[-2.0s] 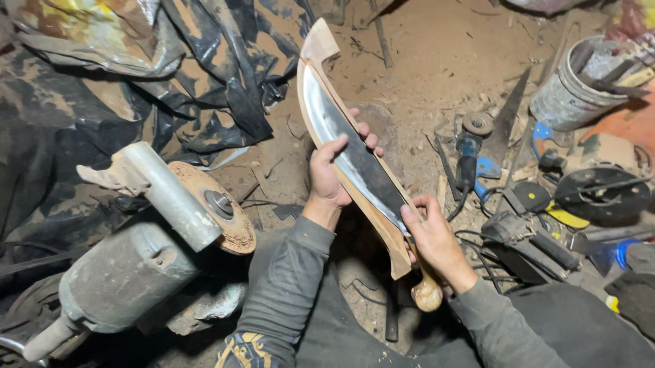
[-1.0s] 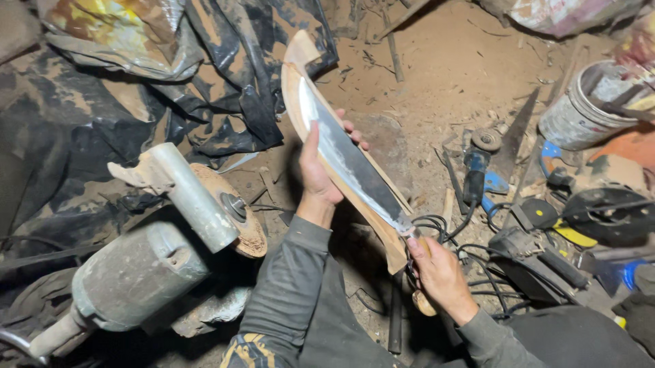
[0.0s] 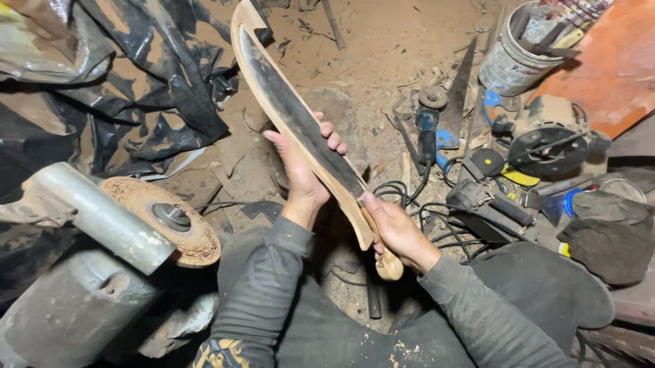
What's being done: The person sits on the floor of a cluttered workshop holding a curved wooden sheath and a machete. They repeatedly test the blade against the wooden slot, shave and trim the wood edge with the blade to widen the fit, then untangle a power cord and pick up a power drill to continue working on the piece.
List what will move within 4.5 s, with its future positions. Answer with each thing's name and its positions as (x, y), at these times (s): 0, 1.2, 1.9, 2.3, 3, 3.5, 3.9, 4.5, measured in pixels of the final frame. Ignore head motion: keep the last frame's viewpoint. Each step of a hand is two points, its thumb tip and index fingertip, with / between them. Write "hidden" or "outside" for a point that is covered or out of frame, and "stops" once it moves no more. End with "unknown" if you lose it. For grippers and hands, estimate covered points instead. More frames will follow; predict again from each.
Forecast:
machete with wooden handle: (325, 153) (292, 143) (291, 146) (287, 158) (348, 182) (371, 176) (326, 187) (357, 317)
light wooden sheath half: (297, 145) (251, 134) (256, 143) (247, 154) (308, 169) (328, 152) (274, 143) (305, 169)
left hand: (268, 133)/(320, 120) (230, 136)/(280, 115) (231, 137)/(285, 117) (259, 119)/(278, 127) (322, 144)/(344, 155) (344, 139)/(356, 135) (297, 123)/(320, 119) (251, 136)/(313, 127)
right hand: (369, 196)/(360, 224) (371, 211)/(353, 205) (363, 220)/(346, 209) (357, 230)/(346, 213) (367, 205)/(356, 210) (374, 205)/(382, 209) (364, 232)/(366, 250) (462, 332)/(440, 338)

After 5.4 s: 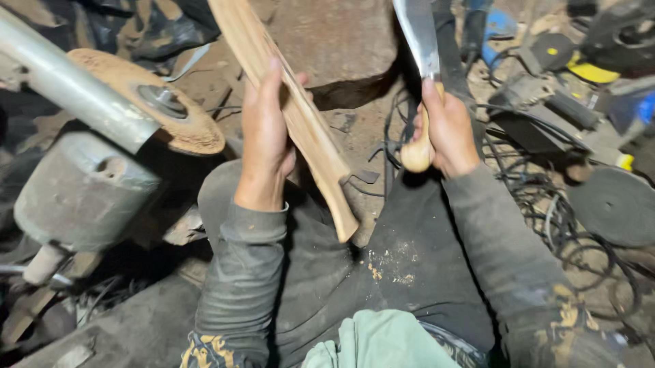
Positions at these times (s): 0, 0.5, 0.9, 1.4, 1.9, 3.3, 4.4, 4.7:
machete with wooden handle: (424, 51) (356, 39) (307, 48) stops
light wooden sheath half: (292, 107) (264, 168) (276, 122) (271, 104) (262, 105) (284, 41) (283, 69) (281, 62)
dark-lined wooden sheath half: hidden hidden hidden (346, 207) (320, 106) (249, 35) (256, 56) (254, 48)
left hand: (271, 66)/(280, 60) (269, 139)/(265, 125) (297, 132)/(255, 100) (293, 109)/(252, 76) (274, 95)/(256, 69) (297, 63)/(287, 49) (264, 60)/(309, 53) (269, 69)/(316, 53)
right hand: (429, 84)/(420, 109) (364, 74)/(371, 84) (323, 165)/(327, 145) (302, 163)/(303, 145) (312, 154)/(347, 111) (332, 163)/(342, 112) (329, 186)/(343, 135) (326, 191)/(342, 140)

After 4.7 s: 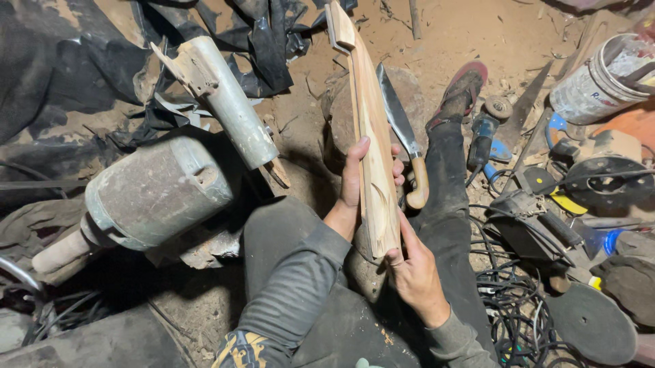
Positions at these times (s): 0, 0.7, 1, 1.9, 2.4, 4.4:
light wooden sheath half: (372, 138) (380, 150) (395, 155) (396, 165) (392, 169) (404, 160)
dark-lined wooden sheath half: (355, 123) (356, 139) (375, 147) (373, 150) (368, 150) (387, 171)
left hand: (363, 140)/(396, 139) (382, 163)/(403, 138) (398, 176)/(422, 150) (398, 176)/(421, 155) (389, 172)/(408, 145) (377, 111)/(387, 109)
right hand: (387, 248)/(400, 209) (387, 263)/(412, 219) (417, 231)/(404, 222) (409, 230)/(409, 237) (409, 239)/(400, 232) (511, 335)/(514, 337)

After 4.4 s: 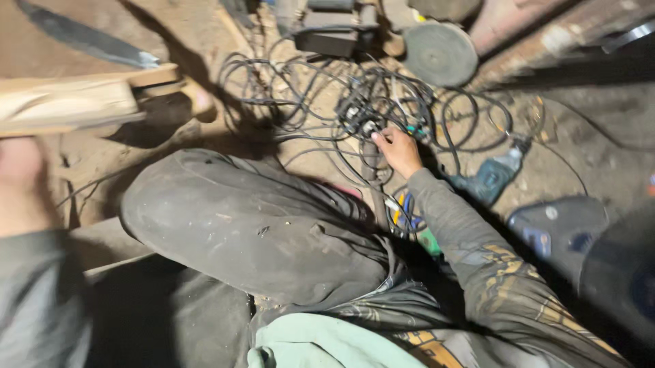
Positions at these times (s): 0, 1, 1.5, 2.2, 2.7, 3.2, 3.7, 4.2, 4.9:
light wooden sheath half: (56, 104) (91, 98) (89, 103) stops
dark-lined wooden sheath half: (72, 129) (109, 115) (107, 120) (114, 118) (107, 122) stops
tangled black power cord: (368, 107) (351, 96) (350, 99) (337, 93) (343, 97) (332, 97) (330, 101) (322, 104) (331, 103)
left hand: outside (41, 79)/(85, 86) (50, 83)/(110, 104) (57, 87)/(87, 117) (121, 101)/(112, 116) (175, 111)/(157, 122) stops
right hand: (371, 131)/(378, 128) (367, 115)/(365, 123) (361, 118)/(364, 129) (337, 107)/(356, 123) (362, 105)/(371, 110) (358, 98)/(360, 96) (354, 102)/(351, 91) (343, 97)/(334, 86) (354, 119)/(362, 106)

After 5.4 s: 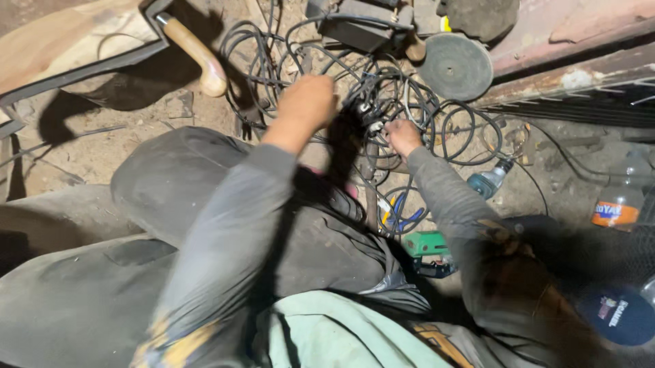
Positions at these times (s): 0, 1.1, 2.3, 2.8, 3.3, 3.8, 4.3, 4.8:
tangled black power cord: (374, 102) (387, 89) (387, 115) (375, 103) (371, 106) (366, 103) stops
left hand: (328, 96)/(326, 94) (372, 91)/(373, 96) (292, 64)/(295, 61) (294, 50)/(294, 46) (309, 44)/(304, 42) (314, 41)/(306, 43) (313, 37)/(308, 37) (312, 34)/(308, 36)
right hand: (378, 111)/(374, 123) (395, 93)/(391, 86) (428, 135)/(435, 120) (394, 102)/(397, 98) (369, 112)/(371, 96) (375, 91)/(370, 88) (357, 87)/(358, 89) (360, 110)/(373, 109)

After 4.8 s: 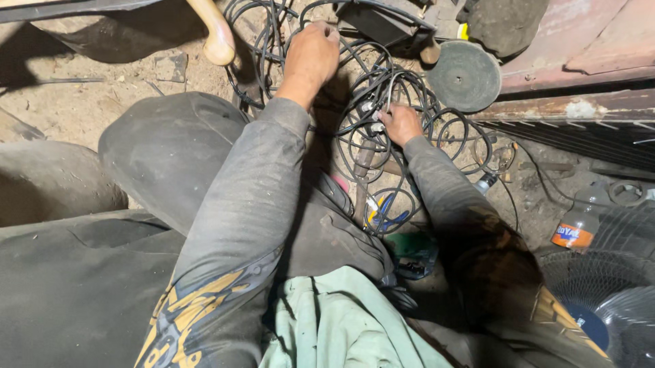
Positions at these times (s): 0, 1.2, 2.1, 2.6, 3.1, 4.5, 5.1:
tangled black power cord: (377, 102) (396, 102) (407, 120) (225, 41) stops
teal power drill: (481, 186) (481, 186) (459, 205) (461, 230) hidden outside outside
left hand: (343, 17)/(336, 19) (350, 27)/(342, 26) (389, 57)/(376, 43) (452, 90)/(449, 73) (226, 69)/outside outside outside
right hand: (369, 105)/(382, 106) (370, 116)/(382, 119) (454, 176)/(498, 204) (460, 215)/(499, 206) unknown

